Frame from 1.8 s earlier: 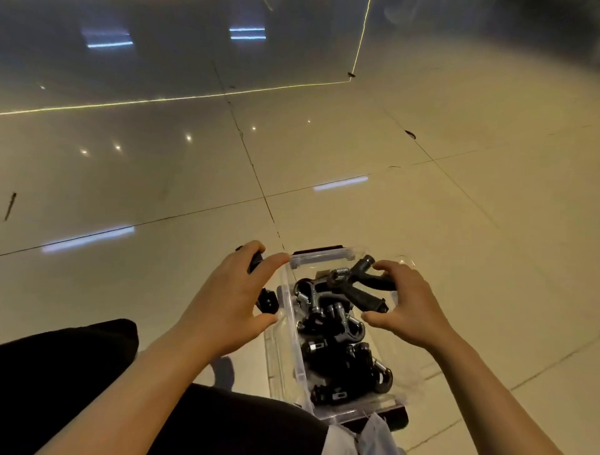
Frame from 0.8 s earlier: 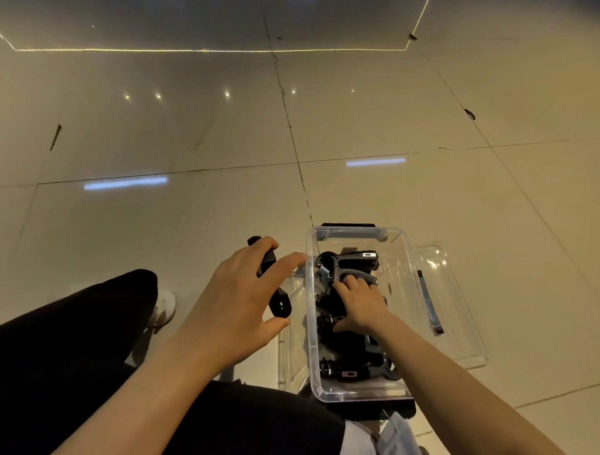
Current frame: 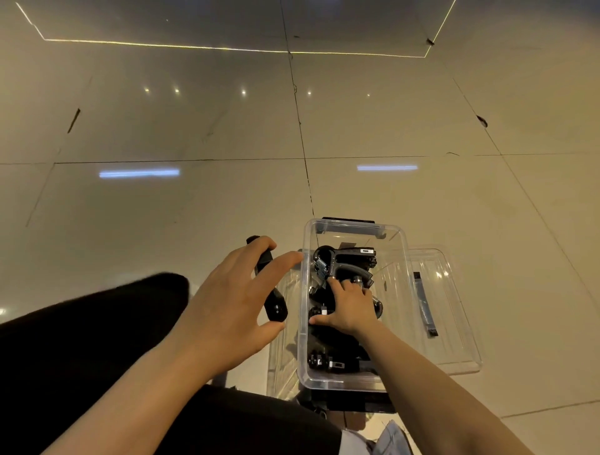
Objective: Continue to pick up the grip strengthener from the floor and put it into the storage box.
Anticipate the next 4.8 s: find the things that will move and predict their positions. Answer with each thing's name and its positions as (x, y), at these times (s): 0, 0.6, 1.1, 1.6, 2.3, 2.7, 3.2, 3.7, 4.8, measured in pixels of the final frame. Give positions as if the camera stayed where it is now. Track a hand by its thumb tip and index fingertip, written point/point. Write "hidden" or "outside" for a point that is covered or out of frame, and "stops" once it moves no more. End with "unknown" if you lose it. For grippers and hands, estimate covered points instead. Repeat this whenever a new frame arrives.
black grip strengthener: (268, 281) (276, 278) (279, 282) (270, 280) (277, 253) (349, 240) (341, 257) stops
left hand: (278, 331)/(293, 256) (288, 324)/(306, 250) (296, 318)/(309, 243) (291, 313)/(291, 236) (296, 307)/(294, 239) (285, 300)/(286, 260) (273, 288)/(274, 265) (283, 278)/(281, 244) (312, 339)/(321, 287)
right hand: (310, 319)/(329, 279) (317, 310)/(336, 273) (314, 313)/(333, 276) (307, 303)/(327, 269) (283, 267)/(278, 276) (374, 251)/(364, 236) (363, 253)/(358, 248) (358, 266)/(358, 258) (372, 281)/(366, 271)

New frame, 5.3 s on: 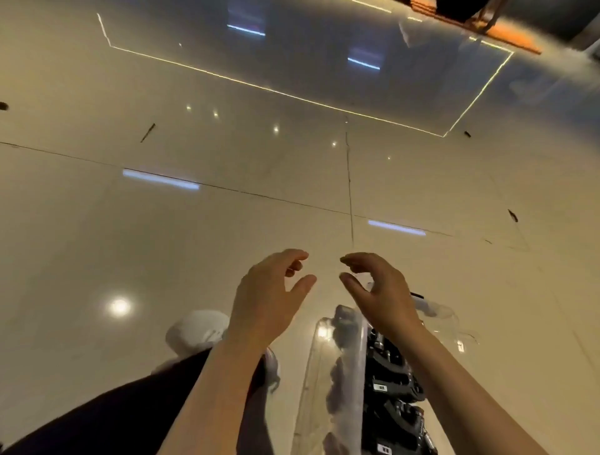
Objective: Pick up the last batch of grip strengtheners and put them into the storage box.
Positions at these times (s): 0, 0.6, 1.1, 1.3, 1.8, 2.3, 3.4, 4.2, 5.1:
left hand: (318, 272)/(312, 248) outside outside outside outside outside outside outside outside
right hand: (341, 275)/(339, 259) outside outside outside outside outside outside outside/(3, 105) outside

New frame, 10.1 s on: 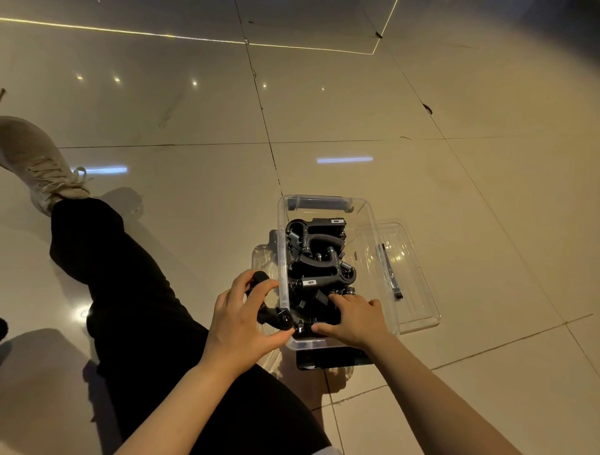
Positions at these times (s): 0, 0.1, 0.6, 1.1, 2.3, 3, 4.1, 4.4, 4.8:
black grip strengthener: (268, 301) (262, 304) (298, 292) (320, 282) (395, 331) (361, 273) (313, 232) stops
left hand: (294, 329)/(279, 282) (289, 331)/(271, 282) (324, 329)/(320, 271) (344, 337)/(340, 286) (395, 371)/(386, 264) (346, 304)/(348, 241) (306, 270)/(298, 222) (304, 261)/(294, 230) (279, 296)/(264, 267)
right hand: (313, 324)/(330, 294) (314, 326)/(333, 296) (314, 306)/(309, 305) (347, 307)/(355, 278) (464, 317)/(488, 287) (362, 329)/(402, 230) (326, 245)/(331, 214) (335, 244)/(331, 214) (337, 243)/(330, 218)

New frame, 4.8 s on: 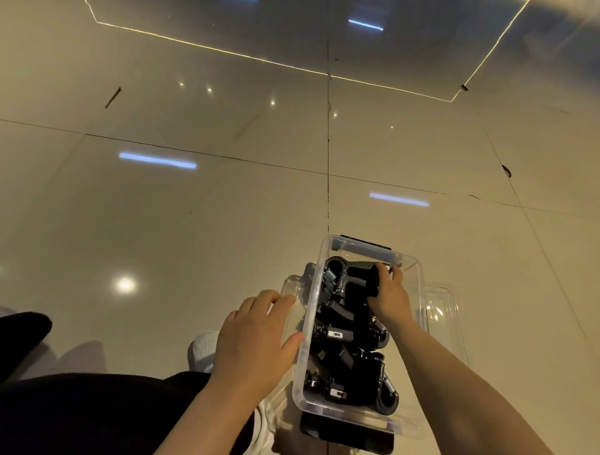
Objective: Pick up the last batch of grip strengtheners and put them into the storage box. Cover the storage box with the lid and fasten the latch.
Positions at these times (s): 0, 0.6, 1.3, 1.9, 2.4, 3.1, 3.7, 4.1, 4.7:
clear plastic lid with handle: (439, 326) (439, 326) (439, 326) (439, 326) (439, 326) (439, 326) (439, 326) (428, 347) (423, 347)
left hand: (301, 350)/(293, 313) (299, 372)/(306, 326) (345, 366)/(352, 322) outside/(488, 420) outside outside (560, 425)/(547, 401) (467, 430)/(459, 401) (461, 440)/(432, 387)
right hand: (375, 299)/(374, 269) (364, 290)/(384, 266) (418, 334)/(430, 311) (512, 428)/(515, 400) outside outside outside/(566, 414) (484, 420)/(490, 399) (477, 416)/(479, 422)

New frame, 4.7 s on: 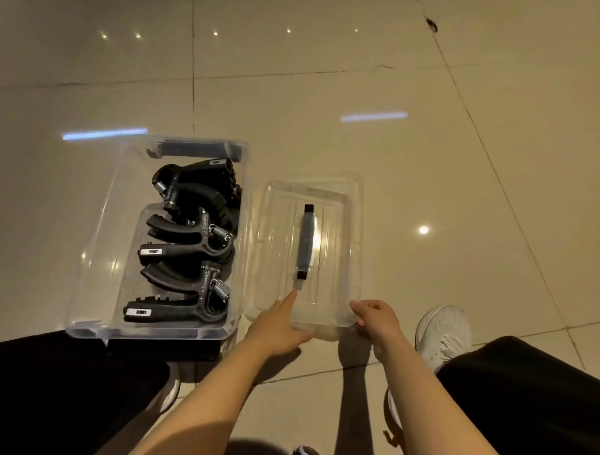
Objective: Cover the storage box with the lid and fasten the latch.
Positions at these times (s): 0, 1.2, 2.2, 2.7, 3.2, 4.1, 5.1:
clear plastic lid with handle: (306, 248) (263, 275) (161, 225) (177, 233) (182, 234) (214, 230) (195, 245)
clear plastic storage box: (166, 244) (166, 244) (166, 244) (166, 244) (166, 244) (198, 239) (182, 259)
left hand: (314, 330)/(296, 285) (242, 347)/(239, 293) (43, 251)/(18, 216) (86, 251)/(72, 227) (98, 272)/(75, 243) (159, 159)/(136, 138) (223, 240)/(197, 207)
right hand: (349, 303)/(354, 309) (320, 410)/(340, 365) (220, 291)/(235, 274) (210, 297)/(235, 276) (239, 275)/(247, 262) (226, 278)/(236, 240) (271, 215)/(305, 191)

